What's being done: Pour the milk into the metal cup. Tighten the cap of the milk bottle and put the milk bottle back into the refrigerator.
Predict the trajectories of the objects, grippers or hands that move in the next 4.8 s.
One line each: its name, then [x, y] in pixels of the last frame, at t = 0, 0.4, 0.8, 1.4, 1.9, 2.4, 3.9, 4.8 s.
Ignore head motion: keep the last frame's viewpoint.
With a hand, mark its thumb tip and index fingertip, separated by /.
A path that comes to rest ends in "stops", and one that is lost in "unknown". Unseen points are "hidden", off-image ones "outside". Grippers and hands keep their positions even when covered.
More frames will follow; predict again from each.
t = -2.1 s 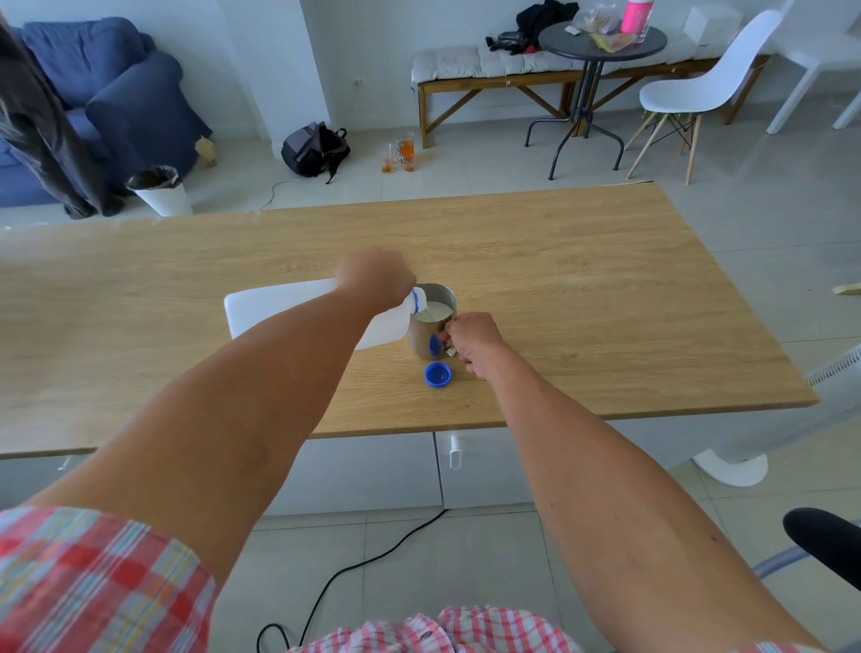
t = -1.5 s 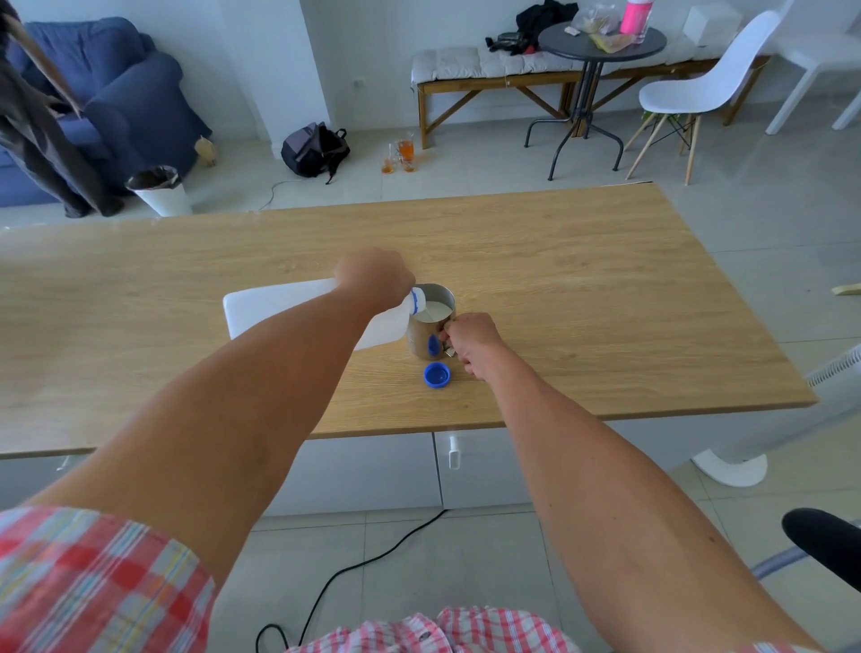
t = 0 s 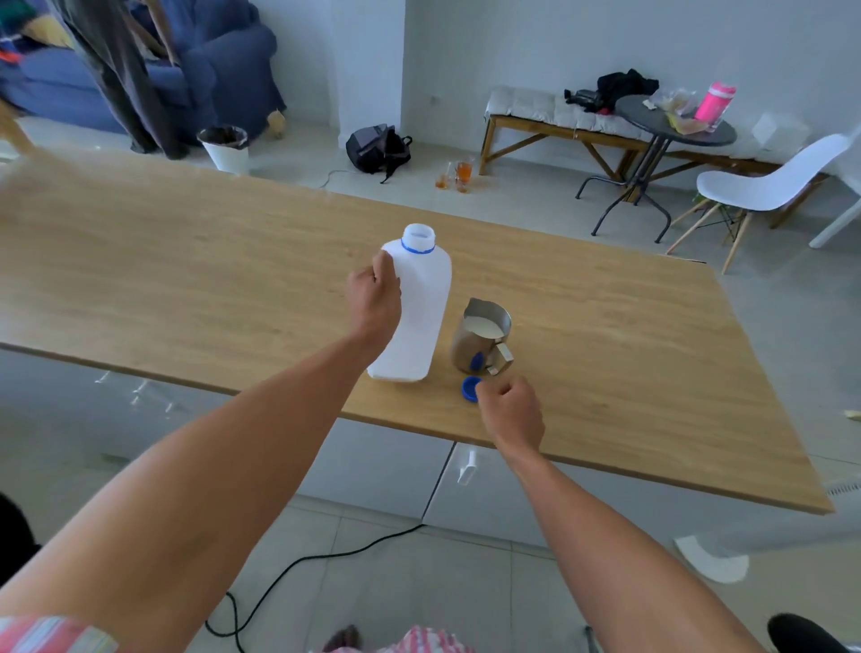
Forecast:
white plastic milk bottle: [413, 308] [408, 316] [406, 319] [404, 322] [404, 322] [404, 323] [410, 320] [279, 361]
blue bottle cap: [471, 389] [478, 390] [469, 299] [412, 251] [410, 255] [409, 255] [424, 245] [239, 278]
left hand: [384, 266]/[379, 288] [372, 284]/[370, 307] [371, 282]/[369, 307] [376, 284]/[372, 307] [373, 282]/[374, 307] [372, 285]/[372, 305] [376, 282]/[367, 303] [214, 338]/[222, 365]
right hand: [484, 385]/[495, 396] [461, 389]/[476, 394] [452, 311]/[475, 295] [411, 275]/[396, 236] [421, 270]/[393, 251] [400, 268]/[414, 257] [435, 328]/[418, 335] [311, 354]/[290, 380]

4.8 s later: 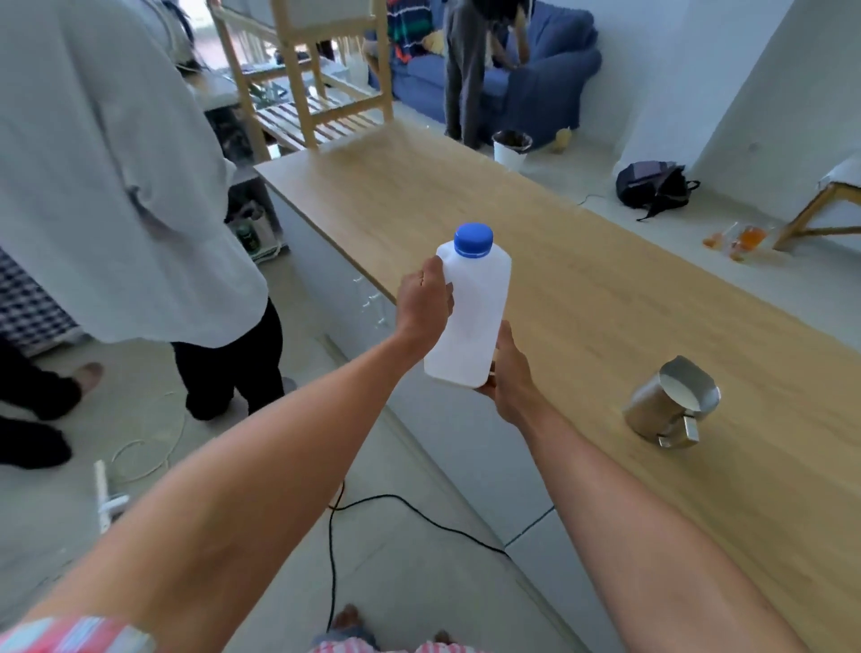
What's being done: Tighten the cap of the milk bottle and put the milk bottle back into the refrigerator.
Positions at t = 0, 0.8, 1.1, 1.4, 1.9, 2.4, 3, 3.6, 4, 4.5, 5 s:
white plastic milk bottle: [470, 312] outside outside outside hidden hidden hidden hidden hidden outside outside
blue bottle cap: [474, 238] outside outside outside hidden hidden hidden hidden hidden hidden outside
left hand: [438, 271]/[435, 290] outside outside outside unknown
right hand: [494, 322]/[468, 335] [16, 408]/[27, 442] outside outside outside unknown

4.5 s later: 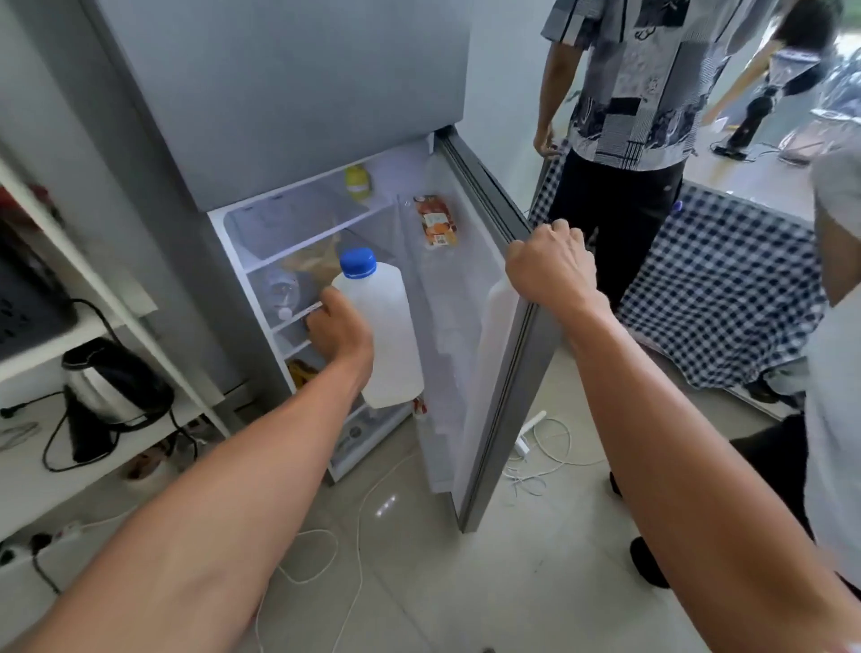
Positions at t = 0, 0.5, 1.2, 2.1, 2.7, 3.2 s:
white plastic milk bottle: [381, 333] [441, 340] [478, 362] [450, 370] hidden hidden
blue bottle cap: [358, 261] [391, 314] [457, 330] [454, 326] hidden hidden
grey lower refrigerator door: [487, 330] [515, 313] [517, 304] [481, 326] [406, 324] [398, 299]
left hand: [325, 294]/[351, 302] [391, 341]/[414, 335] [448, 354]/[460, 356] [417, 305]/[424, 298] [297, 289]/[311, 288] [243, 257]/[274, 271]
right hand: [528, 247]/[536, 252] [567, 231]/[576, 253] [565, 230]/[579, 253] [514, 244]/[519, 250] [397, 235]/[396, 248] [353, 238]/[346, 205]

